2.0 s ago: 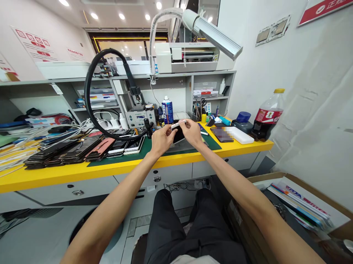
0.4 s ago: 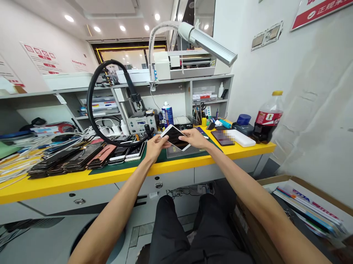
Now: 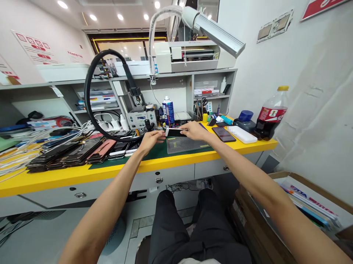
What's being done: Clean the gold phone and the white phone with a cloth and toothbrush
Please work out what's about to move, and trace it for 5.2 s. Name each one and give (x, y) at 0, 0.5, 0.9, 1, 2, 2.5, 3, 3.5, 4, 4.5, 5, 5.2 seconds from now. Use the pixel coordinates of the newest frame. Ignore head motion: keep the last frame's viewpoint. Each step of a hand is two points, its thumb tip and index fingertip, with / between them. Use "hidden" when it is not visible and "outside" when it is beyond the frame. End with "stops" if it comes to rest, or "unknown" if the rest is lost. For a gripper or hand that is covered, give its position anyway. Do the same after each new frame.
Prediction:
gold phone with white front: (175, 133) (175, 142) (176, 143) (177, 144) (179, 144) (179, 144) (178, 144) (178, 144) (179, 143) stops
small white cloth: (191, 135) (191, 135) (191, 135) (191, 135) (191, 135) (191, 135) (191, 135) (191, 135) (191, 135) (189, 131) (182, 137) (173, 141)
left hand: (165, 133)/(167, 133) (162, 144)/(169, 138) (160, 146)/(169, 140) (160, 147)/(169, 140) (159, 149)/(167, 137) (159, 148)/(169, 142) (162, 147)/(169, 142) (169, 147)/(169, 140) (171, 147)/(170, 141) stops
right hand: (181, 132)/(178, 131) (182, 144)/(178, 142) (185, 147)/(182, 144) (187, 147)/(185, 145) unknown

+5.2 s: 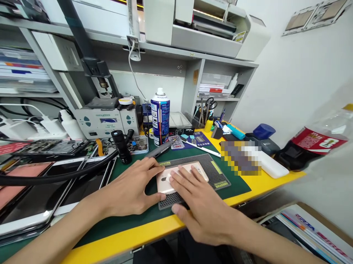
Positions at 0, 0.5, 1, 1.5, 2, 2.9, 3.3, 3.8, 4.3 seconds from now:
small white cloth: (170, 177) (189, 164) (160, 179) (179, 176) (187, 171) (180, 184) (188, 172) (200, 171) (202, 171)
left hand: (165, 195)/(169, 173) (165, 195)/(168, 172) (158, 194)/(166, 167) stops
right hand: (181, 199)/(173, 175) (182, 189)/(180, 171) (166, 202)/(163, 180) (180, 197)/(176, 176) (186, 191)/(180, 175) (186, 199)/(175, 182) (190, 190)/(185, 169) (201, 188)/(196, 170) (206, 189)/(200, 170)

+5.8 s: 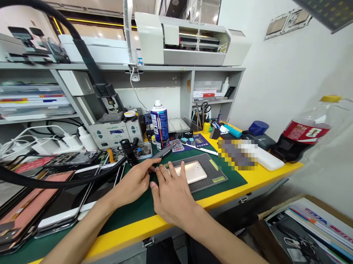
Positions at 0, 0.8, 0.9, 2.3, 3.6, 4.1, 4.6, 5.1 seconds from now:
gold phone with white front: (190, 173) (179, 176) (179, 177) (181, 176) stops
small white cloth: hidden (191, 158) (192, 158) (205, 173) (202, 176) (202, 177) (203, 177) (204, 179)
left hand: (149, 173)/(162, 160) (167, 188)/(167, 166) (166, 188)/(167, 166) (162, 191)/(165, 167) (166, 191)/(166, 166) stops
right hand: (153, 183)/(156, 169) (190, 169)/(189, 158) (192, 168)/(190, 158) (197, 194)/(197, 174) (207, 179)/(202, 175) (207, 175)/(202, 176) (212, 182)/(208, 183) (213, 181)/(209, 183)

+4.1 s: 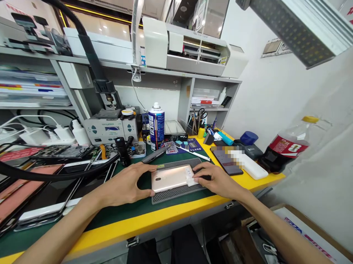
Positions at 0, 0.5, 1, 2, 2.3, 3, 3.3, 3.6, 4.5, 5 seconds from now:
gold phone with white front: (172, 178) (172, 178) (172, 179) (171, 179) (171, 180) (168, 180) (162, 183) (156, 184) (167, 181) (167, 181)
small white cloth: (191, 180) (192, 181) (193, 183) (194, 176) (192, 177) (186, 176) (172, 180) (164, 182) (151, 173) (151, 170)
left hand: (155, 191)/(158, 168) (155, 191)/(157, 168) (155, 191)/(158, 167) (155, 192)/(158, 168) (155, 191)/(158, 167) (155, 192)/(159, 169) (146, 187)/(157, 170) (143, 186)/(157, 170) (138, 178)/(154, 160) (142, 181)/(153, 161)
right hand: (196, 179)/(192, 179) (201, 186)/(197, 187) (202, 186)/(198, 188) (197, 173)/(195, 172) (196, 180)/(189, 177) (189, 184)/(182, 180) (174, 189)/(168, 185) (167, 191)/(161, 188) (149, 177)/(150, 180) (150, 170)/(153, 180)

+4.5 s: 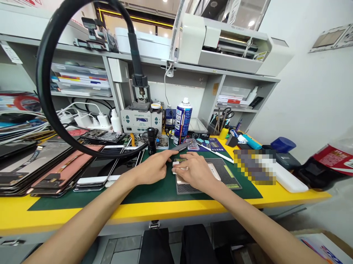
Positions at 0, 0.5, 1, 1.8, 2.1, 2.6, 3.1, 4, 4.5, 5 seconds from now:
small white cloth: (176, 165) (176, 162) (190, 161) (216, 164) (223, 176) (215, 163) (220, 174) (215, 164) (209, 163) (208, 166)
left hand: (165, 167)/(179, 152) (170, 170)/(180, 153) (181, 183)/(183, 160) (181, 179)/(182, 159) (184, 180)/(182, 159) (181, 180)/(183, 161) (180, 179)/(182, 160) (183, 179)/(183, 160) stops
right hand: (175, 168)/(174, 171) (176, 162)/(177, 172) (191, 161)/(192, 170) (216, 164)/(212, 169) (223, 178)/(216, 178) (215, 162)/(209, 164) (223, 179)/(215, 173) (217, 176)/(210, 163) (210, 174)/(204, 164) (209, 179)/(202, 167)

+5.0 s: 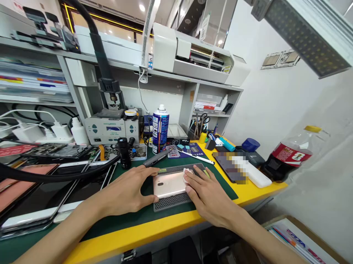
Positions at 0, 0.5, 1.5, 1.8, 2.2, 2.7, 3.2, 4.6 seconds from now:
gold phone with white front: (173, 184) (172, 184) (168, 186) (163, 186) stops
small white cloth: (186, 174) (178, 180) (172, 179) (169, 178) (168, 180) (168, 181) (170, 177) (169, 182)
right hand: (188, 188)/(181, 176) (180, 195)/(172, 184) (173, 197)/(166, 186) (172, 190)/(165, 186) (173, 194)/(164, 189) (174, 196)/(165, 189) (171, 192)/(166, 182) (175, 195)/(166, 187)

